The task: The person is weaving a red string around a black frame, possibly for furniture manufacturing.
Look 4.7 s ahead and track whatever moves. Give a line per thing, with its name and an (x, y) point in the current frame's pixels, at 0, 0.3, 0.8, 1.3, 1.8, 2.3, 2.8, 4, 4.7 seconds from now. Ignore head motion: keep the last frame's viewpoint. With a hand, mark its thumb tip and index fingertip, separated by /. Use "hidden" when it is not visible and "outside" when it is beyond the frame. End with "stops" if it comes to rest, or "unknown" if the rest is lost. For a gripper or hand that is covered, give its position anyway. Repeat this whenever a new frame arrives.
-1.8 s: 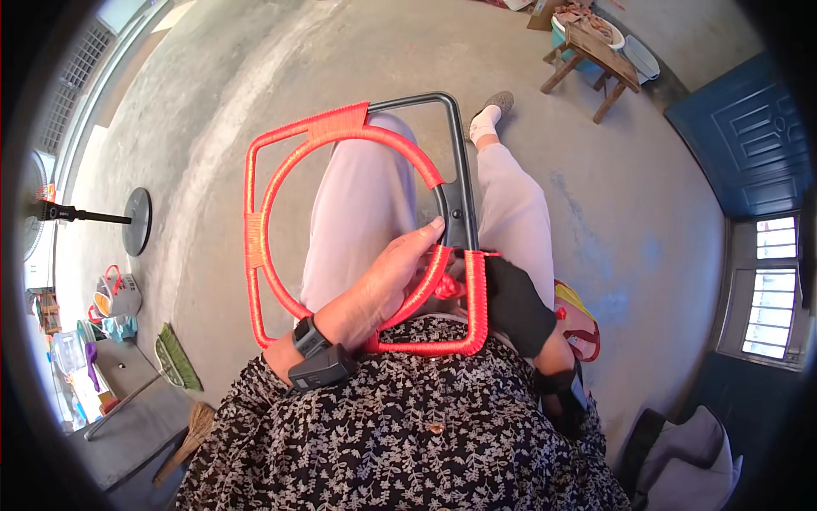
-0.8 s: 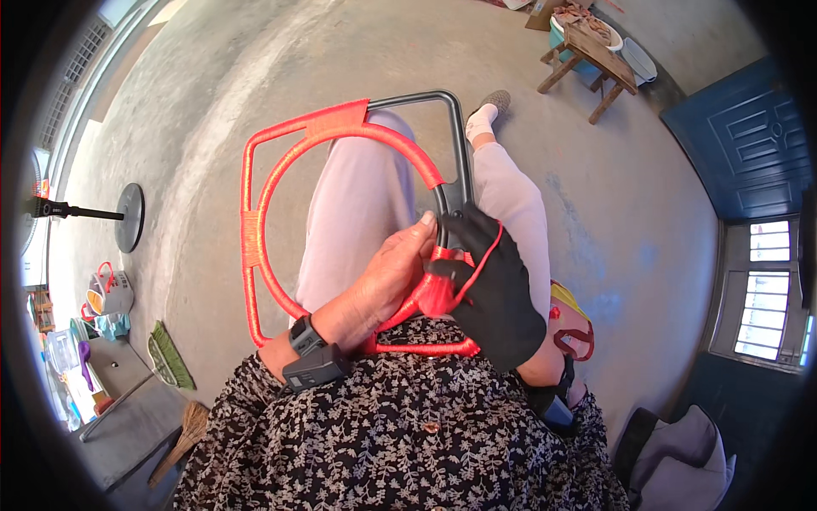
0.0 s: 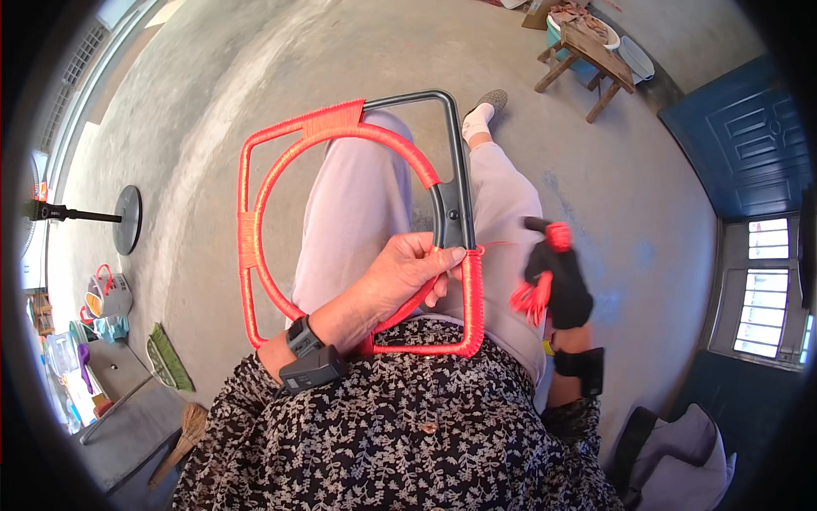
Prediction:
bundle of red string: (541, 275) (517, 268) (513, 273) (557, 255) (425, 206) (427, 208) (572, 258) (496, 256) (569, 282)
left hand: (459, 250)/(467, 261) (464, 261)/(465, 266) (444, 246)/(449, 258) (443, 239)/(453, 251) (422, 224)/(435, 219) (426, 225)/(437, 226) (436, 234)/(439, 248) (441, 255)/(429, 247) (441, 244)/(441, 257)
right hand: (540, 250)/(528, 233) (526, 233)/(513, 236) (519, 234)/(515, 257) (554, 236)/(562, 219) (480, 228)/(470, 235) (460, 257)/(454, 240) (600, 237)/(581, 217) (476, 245)/(478, 253) (586, 244)/(569, 244)

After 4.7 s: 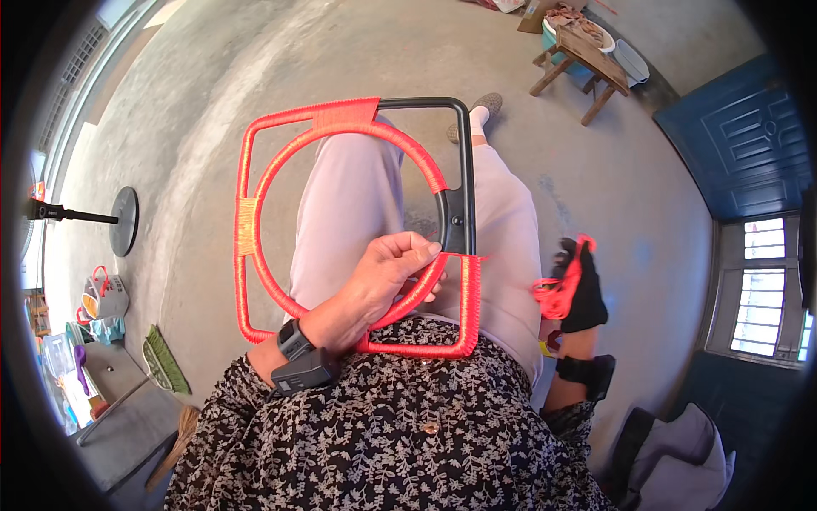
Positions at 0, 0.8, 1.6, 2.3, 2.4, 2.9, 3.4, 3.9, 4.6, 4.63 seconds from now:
bundle of red string: (564, 284) (420, 249) (609, 266) (497, 286) (509, 271) (521, 271) (411, 203) (536, 219) (491, 271) (494, 272)
left hand: (434, 245)/(435, 258) (421, 236)/(426, 230) (427, 236)/(424, 241) (430, 240)/(429, 239) (432, 244)/(429, 244) (432, 243)/(435, 254) (416, 226)/(426, 223) (431, 238)/(437, 252) (433, 242)/(435, 242) (433, 242)/(434, 242)
right hand: (581, 246)/(564, 245) (461, 228)/(477, 193) (619, 253)/(621, 249) (486, 253)/(473, 254) (523, 231)/(511, 238) (530, 221)/(511, 231) (492, 222)/(494, 201) (554, 233)/(545, 218) (493, 253)/(481, 253) (492, 250)/(483, 254)

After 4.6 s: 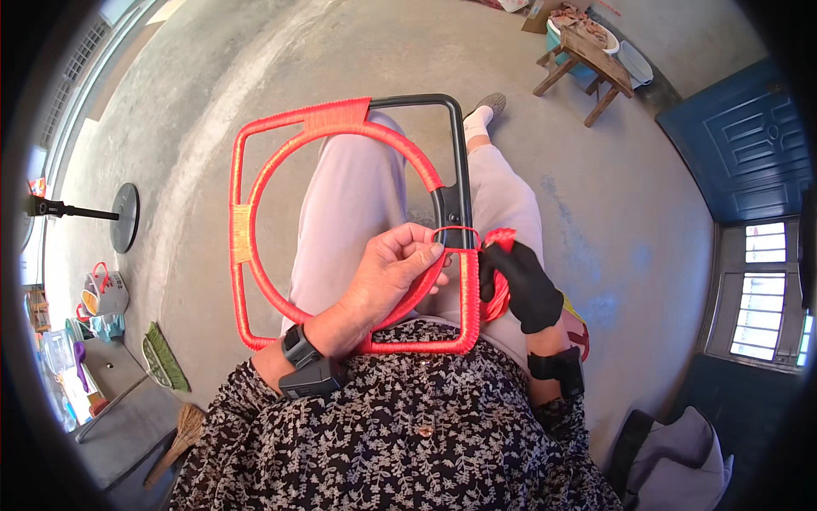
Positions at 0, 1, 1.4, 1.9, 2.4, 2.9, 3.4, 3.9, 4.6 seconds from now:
bundle of red string: (498, 275) (594, 277) (413, 233) (476, 242) (572, 274) (534, 290) (506, 278) (512, 263) (429, 191)
left hand: (437, 244)/(438, 245) (430, 240)/(436, 243) (421, 235)/(423, 222) (422, 236)/(419, 229) (436, 239)/(436, 253) (431, 235)/(433, 247) (427, 228)/(433, 238) (434, 239)/(436, 249) (417, 226)/(429, 221)
right hand: (496, 253)/(486, 257) (613, 272)/(604, 252) (478, 221)/(495, 185) (500, 256)/(503, 240) (583, 247)/(573, 238) (530, 263)/(523, 269) (502, 254)/(492, 235) (529, 213)/(518, 236) (489, 218)/(486, 213)

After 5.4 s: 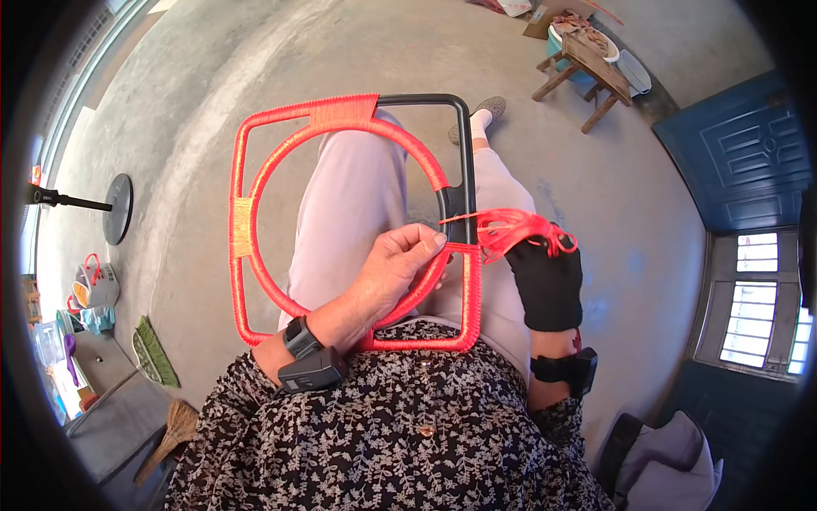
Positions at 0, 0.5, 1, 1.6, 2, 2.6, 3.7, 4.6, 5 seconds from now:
bundle of red string: (518, 231) (508, 233) (625, 273) (500, 263) (600, 285) (455, 291) (561, 276) (530, 277) (606, 271)
left hand: (439, 234)/(443, 251) (439, 234)/(443, 250) (439, 232)/(443, 249) (442, 240)/(438, 232) (435, 242)/(438, 250) (433, 244)/(440, 240) (439, 234)/(439, 238) (438, 234)/(439, 245) (431, 222)/(441, 232)
right hand: (552, 234)/(533, 219) (539, 202)/(515, 194) (647, 251)/(639, 240) (483, 256)/(480, 229) (630, 267)/(616, 256) (455, 260)/(463, 218) (583, 249)/(573, 238) (549, 238)/(527, 239) (629, 259)/(616, 252)

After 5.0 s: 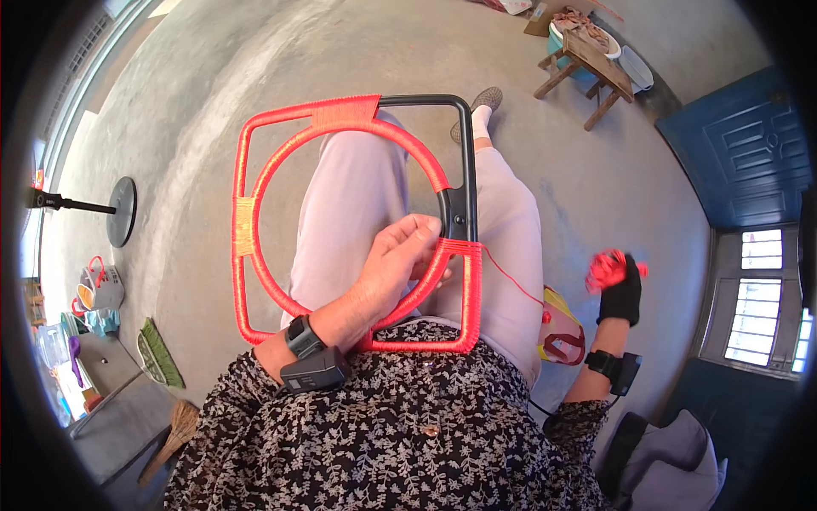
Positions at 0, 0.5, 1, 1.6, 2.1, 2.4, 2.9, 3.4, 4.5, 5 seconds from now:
bundle of red string: (610, 270) (430, 190) (603, 234) (490, 255) (539, 255) (485, 292) (426, 214) (599, 255) (508, 249) (430, 182)
left hand: (431, 222)/(441, 232) (425, 223)/(435, 213) (438, 233)/(441, 237) (436, 234)/(437, 233) (435, 227)/(437, 235) (423, 221)/(431, 228) (415, 225)/(417, 211) (433, 228)/(430, 224) (437, 230)/(437, 239) (417, 215)/(428, 214)
right hand: (633, 258)/(620, 250) (476, 223)/(473, 210) (643, 248)/(629, 227) (486, 242)/(477, 245) (529, 241)/(522, 248) (477, 303)/(472, 276) (451, 238)/(463, 184) (609, 241)/(606, 240) (525, 207)/(511, 225) (470, 226)/(471, 202)

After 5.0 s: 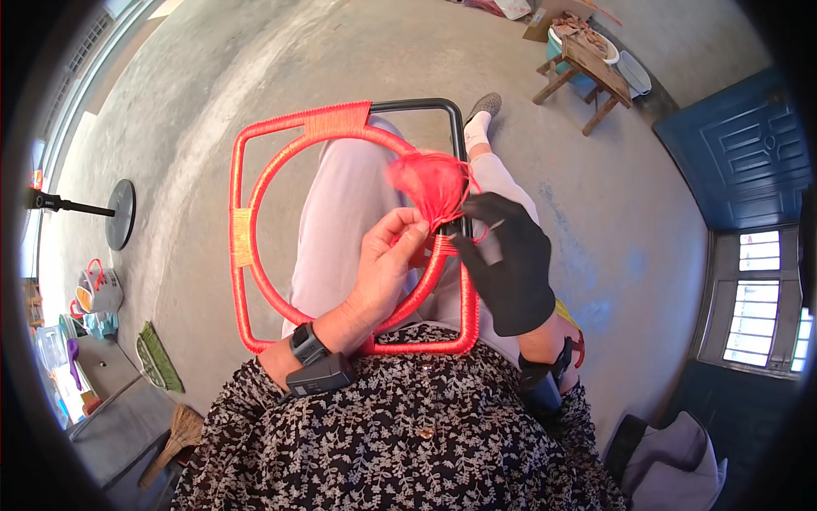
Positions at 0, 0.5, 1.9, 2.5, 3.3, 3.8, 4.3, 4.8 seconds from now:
bundle of red string: (431, 189) (422, 211) (520, 249) (613, 269) (423, 240) (515, 235) (587, 275) (489, 270)
left hand: (419, 223)/(430, 221) (427, 234)/(432, 236) (438, 238)/(438, 231) (446, 245)/(448, 255) (424, 228)/(428, 223) (433, 231)/(428, 226) (438, 233)/(446, 248) (440, 234)/(443, 241)
right hand: (472, 234)/(473, 210) (495, 218)/(494, 201) (496, 243)/(500, 244) (638, 251)/(620, 240) (489, 219)/(506, 187) (519, 242)/(527, 232) (590, 268)/(589, 263) (487, 250)/(472, 242)

